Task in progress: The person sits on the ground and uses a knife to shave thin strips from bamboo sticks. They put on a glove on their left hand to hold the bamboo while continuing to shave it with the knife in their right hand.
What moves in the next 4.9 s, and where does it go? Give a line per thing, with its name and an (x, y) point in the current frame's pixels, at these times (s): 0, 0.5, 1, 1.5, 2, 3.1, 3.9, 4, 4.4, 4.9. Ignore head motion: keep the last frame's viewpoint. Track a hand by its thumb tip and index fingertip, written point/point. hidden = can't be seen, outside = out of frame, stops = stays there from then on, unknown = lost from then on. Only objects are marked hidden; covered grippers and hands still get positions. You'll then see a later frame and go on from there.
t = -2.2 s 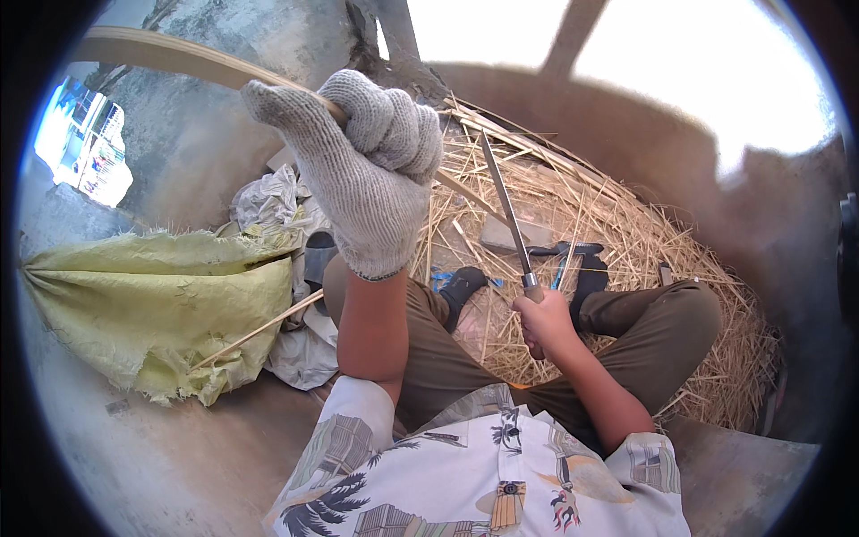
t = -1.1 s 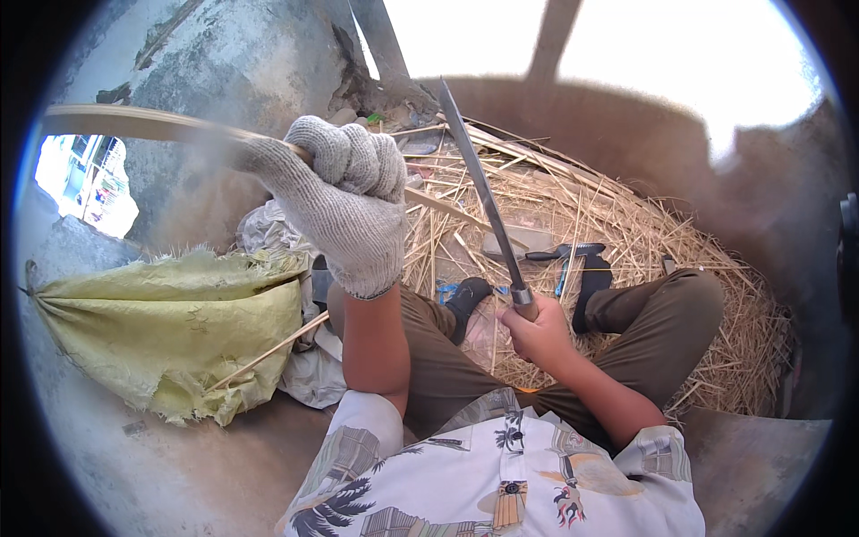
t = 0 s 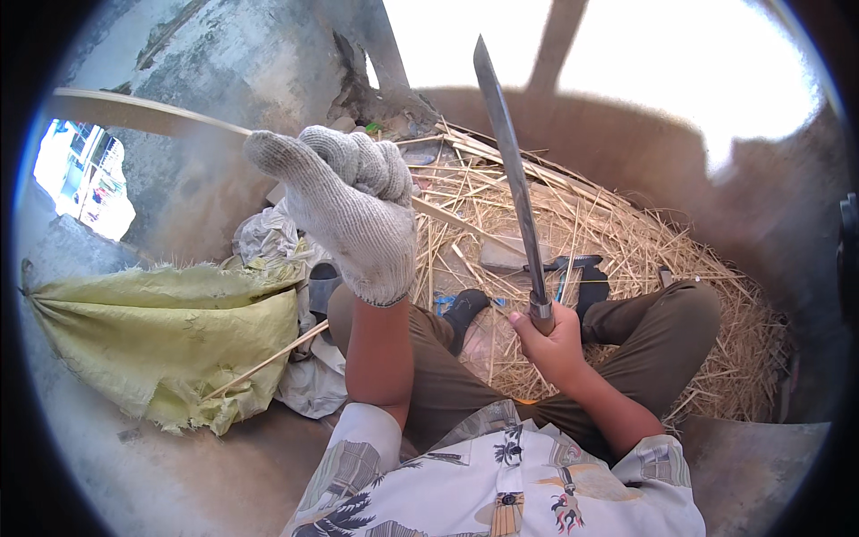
long flat bamboo strip: (235, 136) (287, 131) (278, 140) (294, 143) (290, 142) (309, 123) (278, 127) (274, 122) (252, 126) (260, 132)
long knife with wooden handle: (522, 204) (551, 195) (495, 242) (512, 225) (519, 215) (551, 215) (522, 205) (500, 229) (516, 208) (486, 232)
left hand: (246, 164)/(335, 190) (287, 161)/(377, 187) (258, 175)/(359, 198) (283, 176)/(387, 206) (280, 175)/(385, 201) (298, 162)/(402, 192) (280, 157)/(380, 186) (280, 158)/(380, 187) (256, 153)/(348, 180) (244, 173)/(350, 188)

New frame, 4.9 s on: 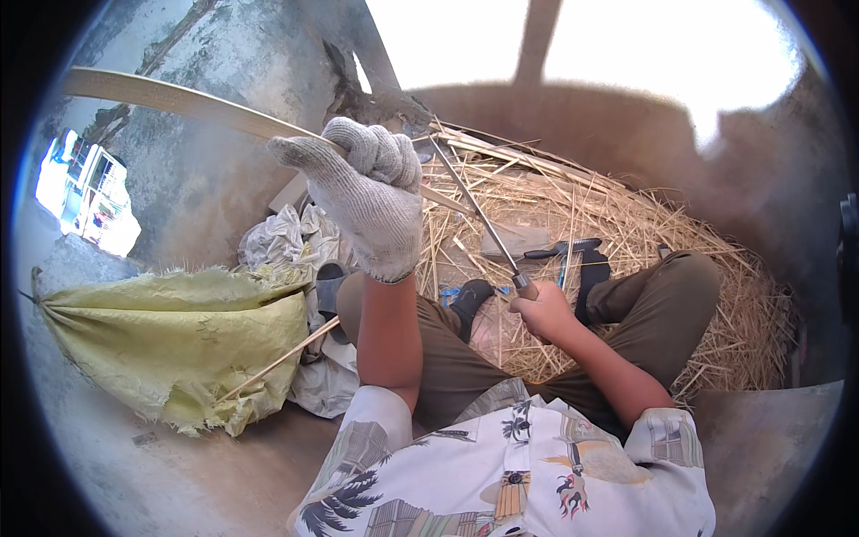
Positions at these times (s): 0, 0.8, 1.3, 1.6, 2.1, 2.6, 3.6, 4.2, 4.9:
long flat bamboo strip: (271, 129) (297, 122) (317, 117) (303, 125) (284, 116) (302, 144) (277, 131) (273, 121) (273, 126)
long knife with wooden handle: (483, 219) (485, 217) (558, 181) (487, 212) (514, 213) (492, 210) (485, 237) (525, 183) (499, 219)
left hand: (258, 165)/(352, 174) (298, 156)/(384, 176) (305, 151)/(399, 171) (299, 151)/(393, 172) (278, 153)/(374, 169) (290, 177)/(396, 186) (268, 158)/(362, 175) (271, 153)/(366, 173) unknown
right hand: (513, 301)/(522, 309) (511, 303)/(521, 309) (523, 282)/(531, 296) (511, 295)/(522, 307) (520, 288)/(542, 298) (511, 291)/(521, 301) (501, 302)/(508, 309) (517, 291)/(530, 298) (511, 305)/(522, 301)

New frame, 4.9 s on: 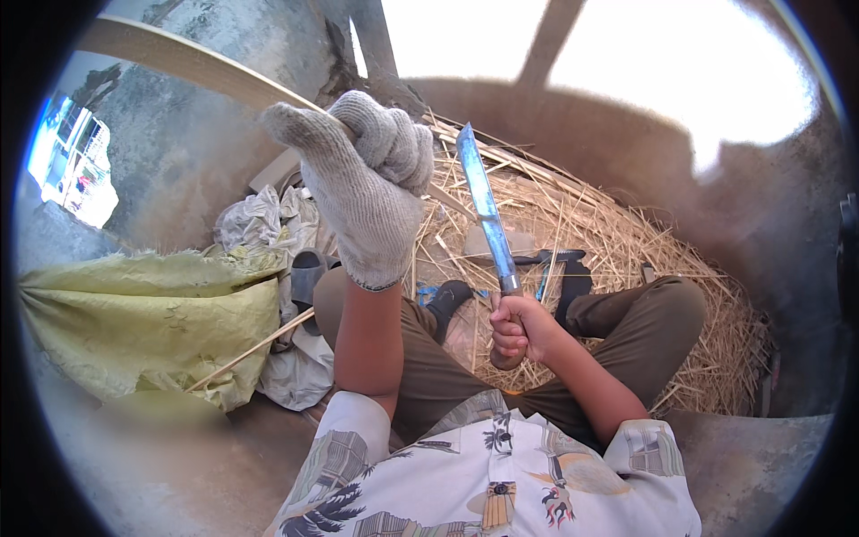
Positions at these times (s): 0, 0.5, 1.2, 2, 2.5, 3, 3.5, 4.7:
long flat bamboo strip: (261, 102) (260, 106) (317, 97) (358, 253) (334, 255) (336, 263) (347, 266) (288, 281)
long knife with wooden handle: (491, 226) (475, 232) (472, 217) (455, 203) (458, 198) (472, 204) (437, 204) (477, 207)
right hand: (495, 316)/(507, 313) (491, 306)/(500, 314) (493, 296)/(498, 297) (498, 286)/(504, 283) (501, 291)/(508, 288) (500, 293)/(509, 294) (489, 307)/(493, 297) (509, 284)/(513, 282)

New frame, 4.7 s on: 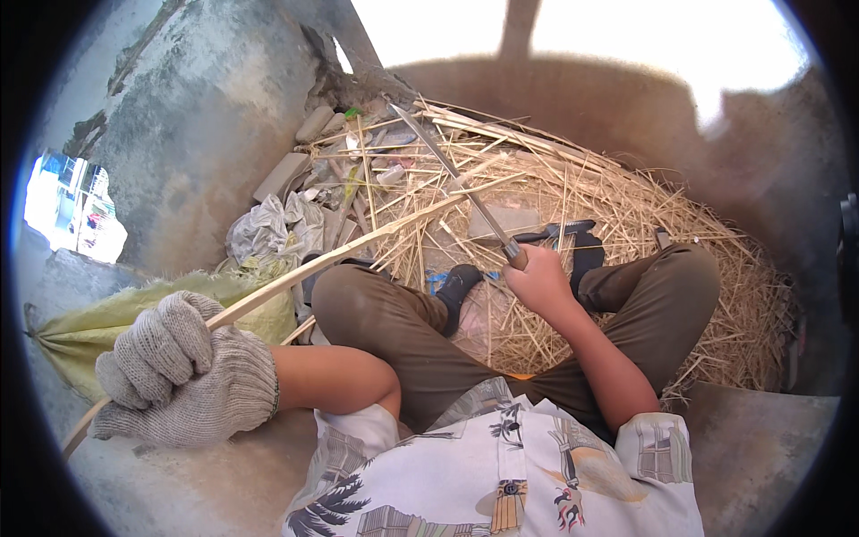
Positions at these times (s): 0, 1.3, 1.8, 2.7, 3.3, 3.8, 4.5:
long flat bamboo strip: (262, 295) (303, 272) (304, 265) (226, 130) (247, 121) stops
long knife with wooden handle: (467, 191) (548, 164) (481, 173) (500, 190) (486, 210) stops
left hand: (102, 429)/(154, 408) (118, 412)/(145, 406) (125, 421)/(150, 413) (221, 163)/(308, 174) (251, 140)/(335, 165) (256, 131)/(336, 161) (250, 144)/(330, 166)
right hand: (508, 266)/(513, 264) (553, 239)/(559, 247) (551, 236)/(561, 232) (508, 273)/(519, 283) (494, 293)/(500, 304) stops

